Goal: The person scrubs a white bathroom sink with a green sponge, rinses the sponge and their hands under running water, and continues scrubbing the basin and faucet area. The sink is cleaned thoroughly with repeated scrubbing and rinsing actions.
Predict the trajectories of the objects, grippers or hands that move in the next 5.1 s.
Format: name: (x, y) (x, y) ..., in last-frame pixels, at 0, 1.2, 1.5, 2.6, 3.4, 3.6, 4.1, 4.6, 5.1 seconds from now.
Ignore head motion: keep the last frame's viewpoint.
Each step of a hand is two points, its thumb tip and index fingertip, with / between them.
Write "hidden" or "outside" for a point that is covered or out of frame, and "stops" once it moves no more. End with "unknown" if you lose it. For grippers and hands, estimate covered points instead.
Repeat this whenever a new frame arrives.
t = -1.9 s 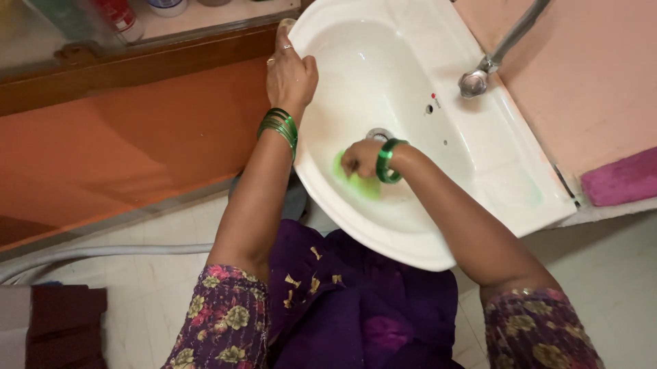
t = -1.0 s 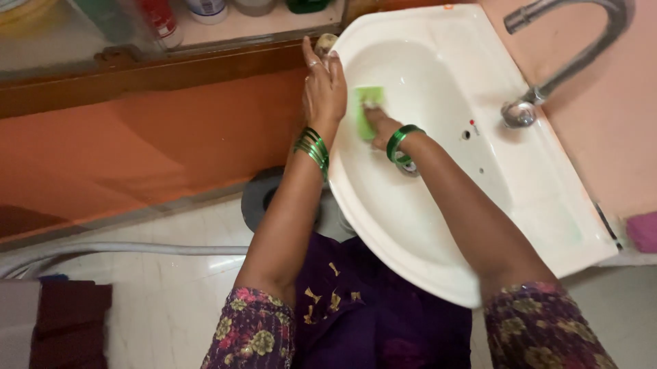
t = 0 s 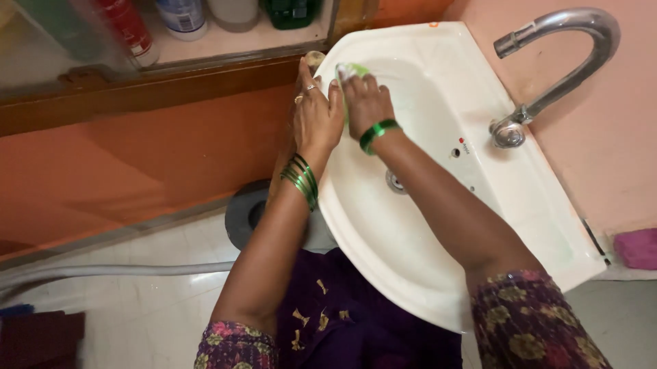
green sponge: (353, 82) (409, 50) (361, 64) (494, 189) (442, 234) (405, 239) (390, 210) (382, 157) (382, 148)
left hand: (335, 84)/(297, 58) (342, 89)/(325, 69) (341, 91)/(321, 69) (337, 159)/(328, 136) (357, 217)/(353, 211) (358, 213)/(354, 203) (331, 149)/(328, 125) (316, 143)/(314, 97) (318, 133)/(304, 83)
right hand: (356, 114)/(345, 75) (411, 76)/(414, 42) (361, 102)/(358, 55) (460, 217)/(468, 203) (448, 249)/(444, 237) (424, 251)/(416, 241) (396, 222)/(402, 207) (382, 191)/(374, 172) (380, 178)/(376, 153)

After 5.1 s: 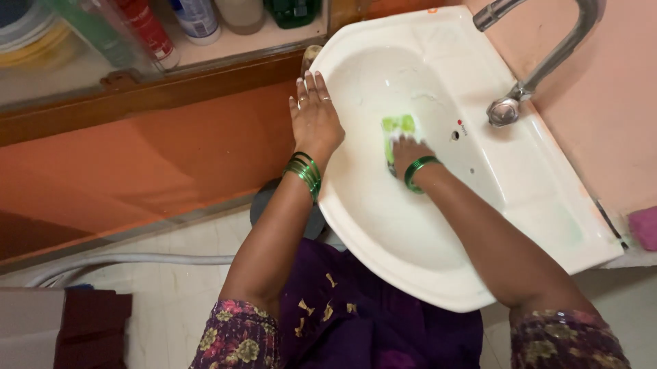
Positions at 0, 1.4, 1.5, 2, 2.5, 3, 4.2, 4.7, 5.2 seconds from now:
green sponge: (397, 137) (349, 187) (359, 165) (349, 177) (350, 168) (352, 158) (354, 111) (394, 78) (408, 115)
left hand: (329, 121)/(313, 74) (326, 114)/(303, 67) (327, 113)/(303, 68) (325, 114)/(305, 69) (326, 115)/(308, 73) (325, 111)/(309, 73) (328, 112)/(312, 71) (333, 108)/(315, 67) (333, 101)/(319, 61)
right hand: (396, 167)/(392, 143) (373, 189)/(355, 179) (377, 188)/(366, 169) (380, 195)/(347, 175) (366, 190)/(349, 170) (371, 182)/(355, 163) (370, 148)/(351, 115) (383, 127)/(385, 95) (404, 153)/(401, 127)

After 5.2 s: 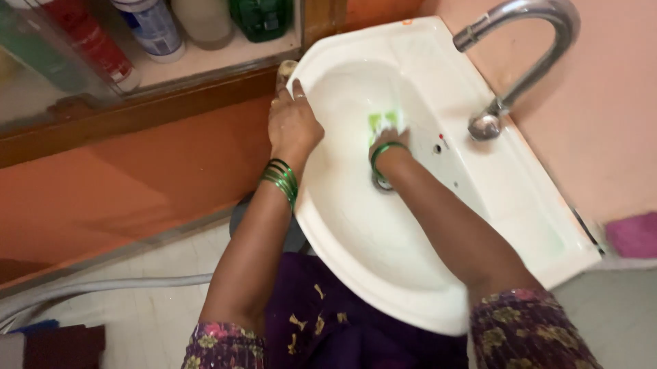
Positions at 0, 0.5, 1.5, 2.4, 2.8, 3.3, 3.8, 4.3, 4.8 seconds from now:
green sponge: (383, 127) (425, 246) (437, 258) (487, 131) (485, 182) (478, 152) (460, 142) (496, 142) (472, 86)
left hand: (307, 119)/(291, 80) (302, 129)/(292, 91) (308, 156)/(296, 113) (305, 150)/(285, 102) (301, 147)/(285, 98) (303, 144)/(288, 99) (367, 142)/(364, 109) (499, 162)/(502, 151) (474, 78)/(472, 69)
right hand: (382, 164)/(377, 138) (434, 257)/(448, 255) (463, 287)/(445, 274) (476, 151)/(490, 125) (479, 201)/(488, 172) (466, 195)/(473, 160) (468, 173)/(474, 149) (523, 128)/(528, 122) (515, 132)/(519, 126)

